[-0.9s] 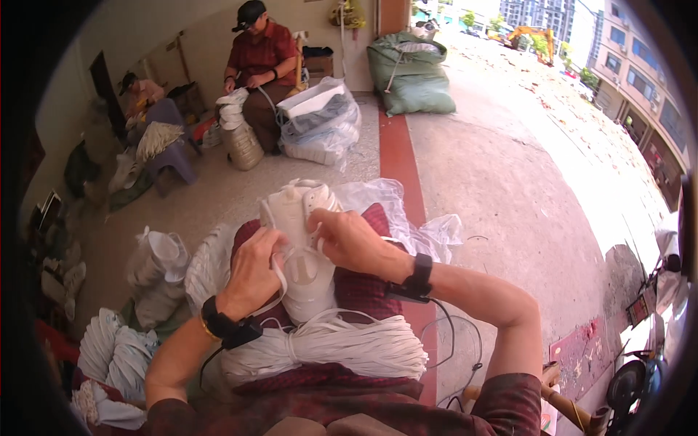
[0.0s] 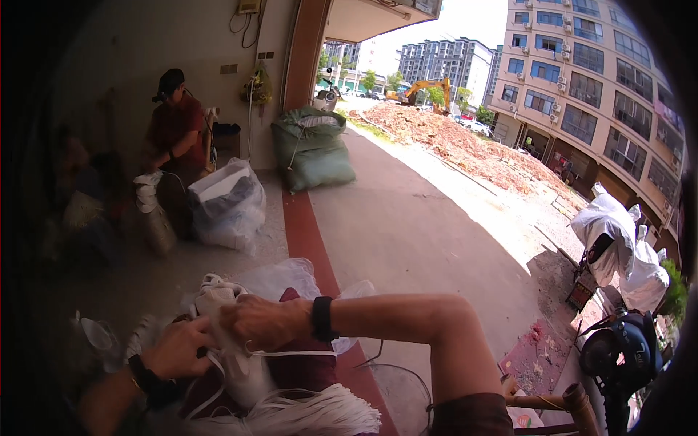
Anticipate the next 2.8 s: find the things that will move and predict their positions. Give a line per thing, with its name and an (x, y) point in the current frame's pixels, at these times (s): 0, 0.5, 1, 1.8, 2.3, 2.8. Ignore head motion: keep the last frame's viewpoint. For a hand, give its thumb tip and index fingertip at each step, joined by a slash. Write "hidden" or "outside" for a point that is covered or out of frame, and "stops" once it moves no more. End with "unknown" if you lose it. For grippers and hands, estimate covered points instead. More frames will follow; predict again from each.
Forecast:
white sneaker: (234, 338) (235, 344) (235, 345) (243, 348) (246, 348) (241, 345)
white shoelace: (267, 353) (272, 355) (268, 360) (280, 350) (280, 353) (258, 334)
left hand: (212, 361)/(219, 352) (215, 352)/(215, 345) (222, 347)/(209, 345) (216, 306)/(220, 292) (220, 305)/(223, 299) (223, 305)/(223, 300)
right hand: (253, 347)/(251, 338) (254, 348)/(240, 343) (247, 346)/(226, 338) (264, 334)/(266, 330) (253, 332)/(264, 327) (232, 280)/(234, 283)

